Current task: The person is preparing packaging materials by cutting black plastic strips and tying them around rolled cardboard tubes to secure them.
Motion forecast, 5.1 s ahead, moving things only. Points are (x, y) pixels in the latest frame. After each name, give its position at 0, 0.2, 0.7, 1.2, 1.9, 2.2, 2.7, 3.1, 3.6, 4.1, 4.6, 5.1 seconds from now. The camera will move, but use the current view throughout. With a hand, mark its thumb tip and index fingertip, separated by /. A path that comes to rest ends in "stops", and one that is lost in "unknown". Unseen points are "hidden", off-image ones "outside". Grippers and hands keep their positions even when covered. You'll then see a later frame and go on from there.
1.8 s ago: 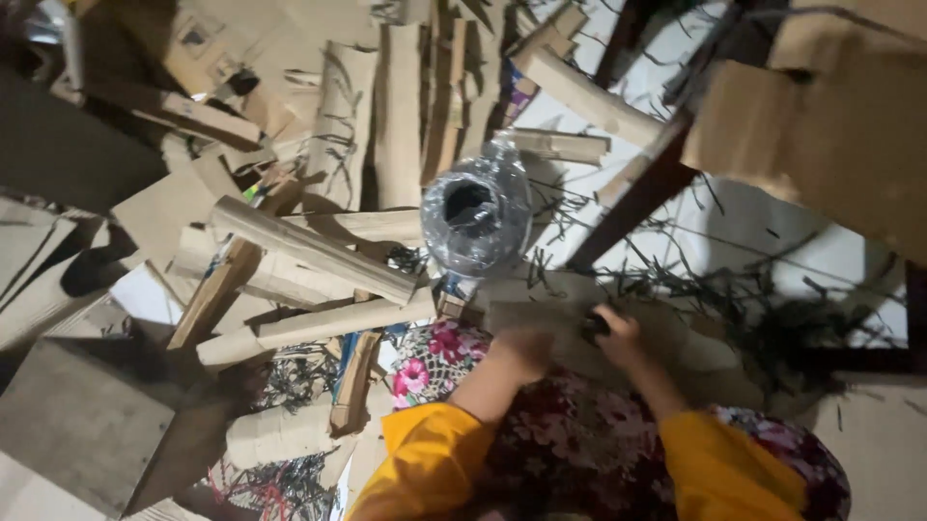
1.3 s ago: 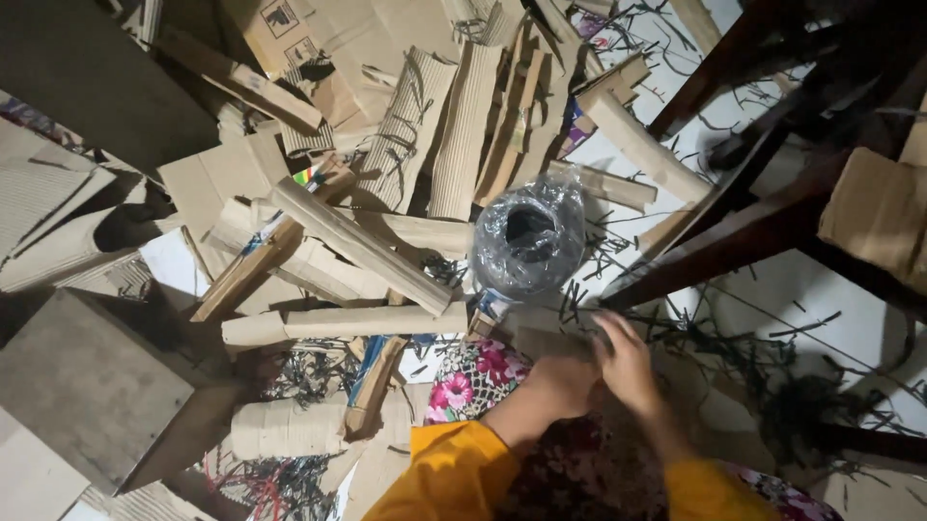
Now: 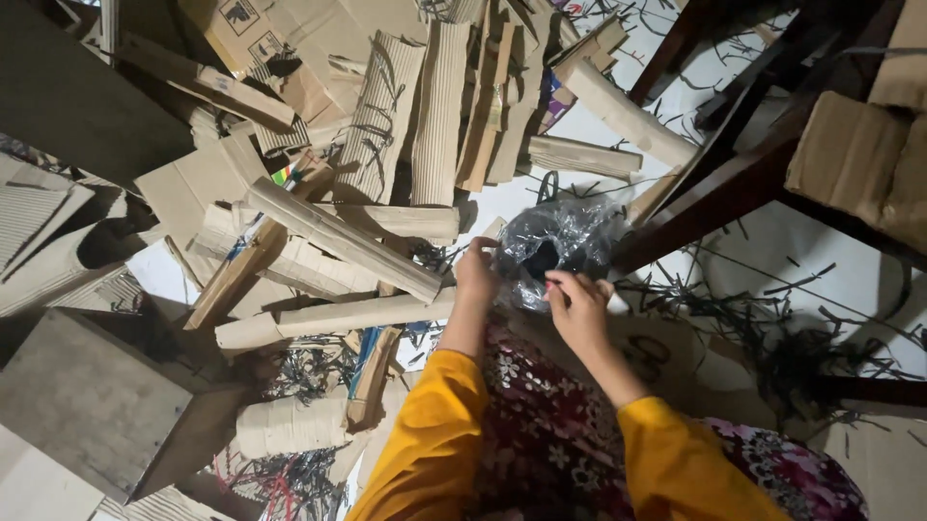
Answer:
black-handled scissors: (634, 356) (634, 356) (634, 356) (634, 356) (634, 356) (634, 356) (628, 354) (638, 353) (690, 356) (729, 358) (636, 376) (658, 360)
left hand: (496, 275)/(496, 247) (501, 275)/(496, 248) (505, 282)/(496, 252) (512, 286)/(499, 247) (642, 336)/(651, 286) (637, 351)/(643, 346) (603, 353)/(591, 355) (657, 334)/(651, 329) (673, 347)/(664, 340) (625, 291)/(628, 295) (649, 309)/(664, 279) (671, 323)/(678, 324)
right hand: (548, 287)/(544, 275) (523, 288)/(535, 273) (541, 285)/(544, 282) (524, 299)/(540, 285) (684, 304)/(683, 286) (808, 350)/(816, 339) (646, 329)/(647, 335) (637, 377)/(652, 378) (690, 341)/(685, 356) (727, 340)/(670, 349) (635, 425)/(636, 419) (676, 392)/(622, 389)

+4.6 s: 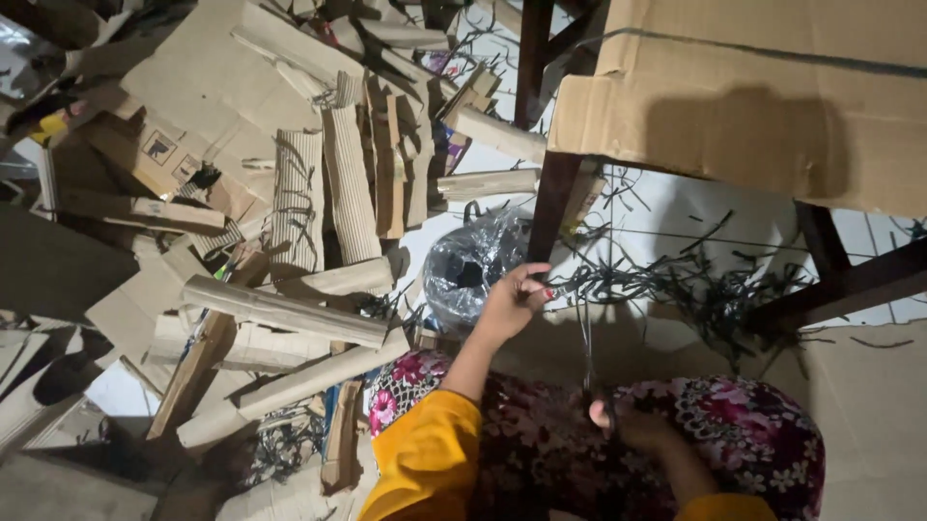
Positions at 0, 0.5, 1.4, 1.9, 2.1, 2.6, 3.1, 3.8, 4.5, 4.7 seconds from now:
black-handled scissors: (589, 368) (596, 345) (589, 358) (607, 346) (640, 316) (740, 295) (647, 347) (582, 353) (639, 316) (626, 319)
left hand: (545, 298)/(548, 269) (556, 302)/(562, 301) (565, 315)/(569, 320) (563, 312)/(570, 319) (560, 341)/(574, 292) (519, 312)/(516, 312) (520, 298)/(529, 292) (559, 313)/(563, 320) (568, 328)/(572, 310) (580, 337)/(579, 304)
right hand: (595, 412)/(606, 410) (616, 369)/(576, 383) (587, 377)/(580, 406) (601, 379)/(606, 391) (588, 325)/(610, 353) (728, 332)/(740, 341) (656, 377)/(645, 383) (585, 378)/(588, 422) (589, 345)/(596, 355) (600, 356)/(602, 339)

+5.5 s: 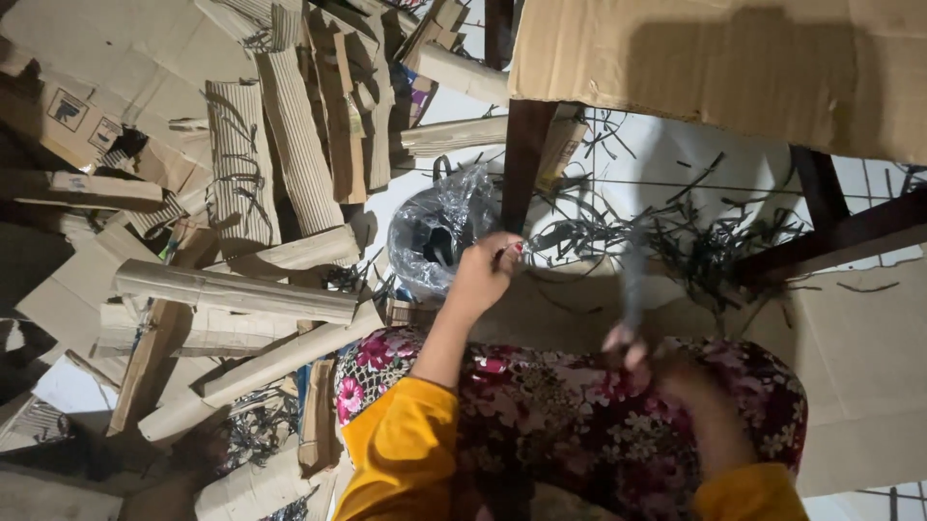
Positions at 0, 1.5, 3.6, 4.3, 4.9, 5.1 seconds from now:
black-handled scissors: (633, 301) (628, 272) (561, 327) (596, 303) (647, 256) (707, 247)
left hand: (518, 250)/(524, 246) (573, 274)/(571, 271) (549, 279)/(542, 274) (559, 301)/(557, 286) (544, 288)/(538, 286) (516, 282)/(515, 274)
right hand: (643, 353)/(639, 345) (585, 300)/(594, 329) (557, 348)/(565, 375) (570, 332)/(581, 341) (676, 295)/(676, 286) (719, 274)/(725, 272)

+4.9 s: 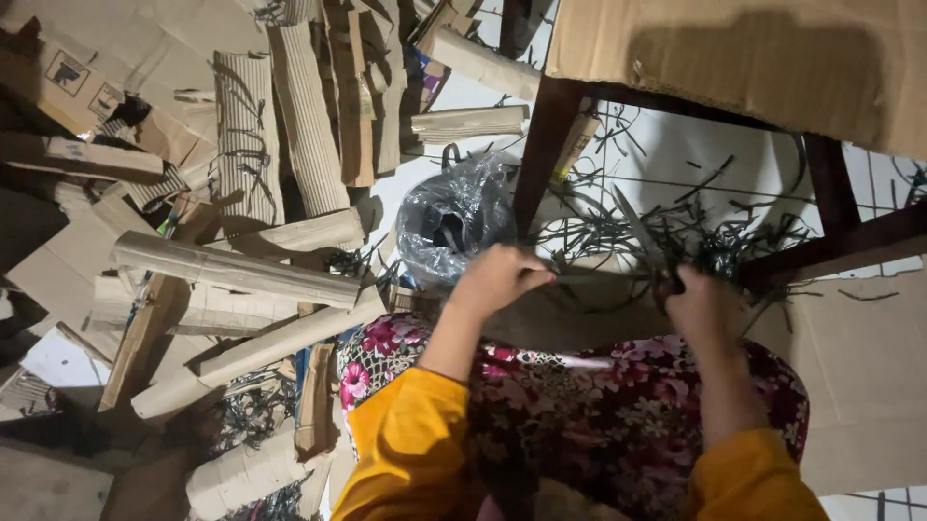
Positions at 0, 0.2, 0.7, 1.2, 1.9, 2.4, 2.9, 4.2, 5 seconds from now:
black-handled scissors: (652, 253) (711, 248) (625, 313) (585, 329) (571, 319) (596, 303) (586, 312) (639, 273) (586, 258)
plastic-wrapped roll of black twine: (455, 226) (455, 226) (455, 226) (455, 226) (455, 226) (455, 226) (416, 224) (371, 222) (371, 222)
bunch of long black plastic strips: (591, 294) (591, 294) (591, 294) (591, 294) (591, 294) (591, 294) (591, 294) (573, 240) (560, 255)
left hand: (553, 280)/(546, 277) (525, 272)/(524, 264) (535, 249)/(535, 216) (535, 237)/(511, 199) (552, 262)/(525, 209) (548, 274)/(545, 234) (466, 273)/(480, 237) (485, 255)/(488, 264) (575, 289)/(551, 277)
right hand: (679, 294)/(679, 285) (722, 275)/(727, 273) (621, 366)/(610, 355) (586, 365)/(579, 370) (580, 340)/(571, 371) (575, 330)/(591, 356) (607, 338)/(622, 341) (645, 294)/(648, 279) (569, 278)/(572, 289)

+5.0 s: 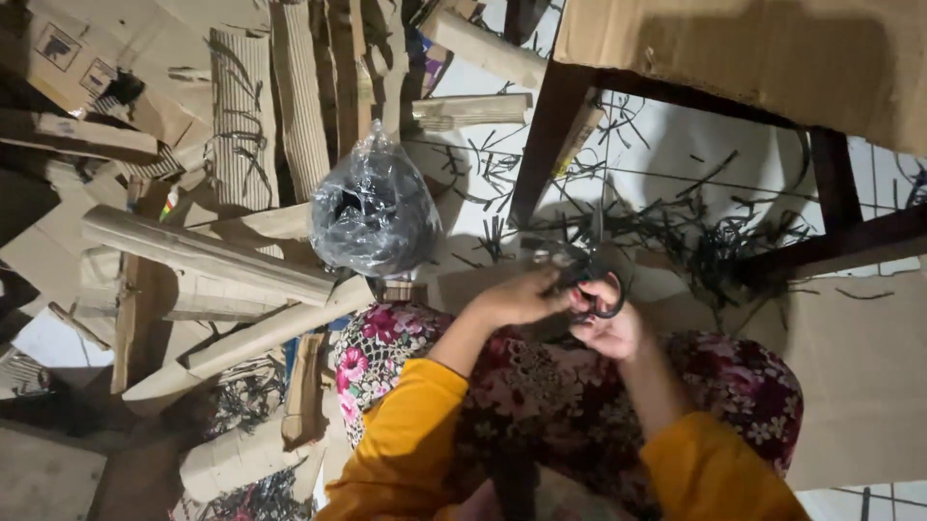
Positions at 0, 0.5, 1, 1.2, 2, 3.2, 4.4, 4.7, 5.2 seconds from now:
black-handled scissors: (595, 260) (588, 290) (567, 249) (630, 242) (650, 243) hidden hidden (610, 287) (583, 306)
bunch of long black plastic strips: (553, 268) (448, 204) (465, 186) (471, 178) (481, 138) (509, 175) (604, 189) (648, 196) (672, 220)
clump of black plastic scraps: (710, 246) (710, 246) (710, 246) (710, 246) (710, 246) (710, 246) (710, 246) (710, 246) (742, 225)
left hand: (581, 293)/(558, 279) (448, 224)/(448, 229) (456, 224)/(458, 222) (452, 224)/(453, 223) (458, 210)/(453, 206) (486, 234)/(463, 223) (509, 238)/(518, 253) (522, 248)/(529, 262) (536, 271)/(534, 256)
right hand: (577, 280)/(579, 291) (591, 308)/(601, 316) (573, 265)/(576, 277) (612, 273)/(617, 264) (649, 252)/(652, 266) (613, 298)/(611, 302) (597, 311)/(606, 310) (620, 315)/(632, 284) (661, 250)/(683, 239)

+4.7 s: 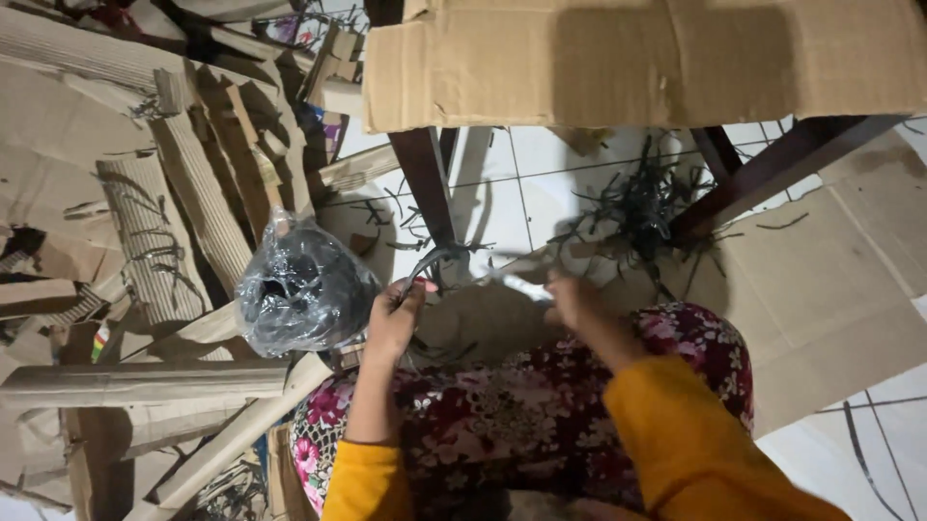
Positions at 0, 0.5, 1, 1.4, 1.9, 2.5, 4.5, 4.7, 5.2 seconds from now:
black-handled scissors: (533, 291) (503, 326) stops
bunch of long black plastic strips: (423, 266) (448, 290) (460, 292) (457, 302) (479, 325) (438, 343) hidden hidden hidden
clump of black plastic scraps: (642, 210) (640, 196) (590, 212) (638, 249) (898, 472) (854, 496) (878, 453) stops
single black plastic strip: hidden hidden hidden hidden hidden hidden (648, 209) (638, 252) (826, 307)
left hand: (419, 288)/(431, 300) (439, 308)/(438, 291) (451, 309)/(450, 288) (439, 319)/(441, 293) (451, 340)/(460, 306) (428, 357)/(435, 328) (579, 385)/(582, 371) (612, 376)/(620, 353) (593, 347)/(597, 356)
right hand: (554, 313)/(557, 279) (569, 243)/(590, 224) (557, 245)/(569, 229) (663, 275)/(662, 261) (812, 436)/(826, 414) (769, 429)/(786, 433) (636, 216)/(635, 215) (648, 267)/(648, 260) (748, 355)/(755, 345)

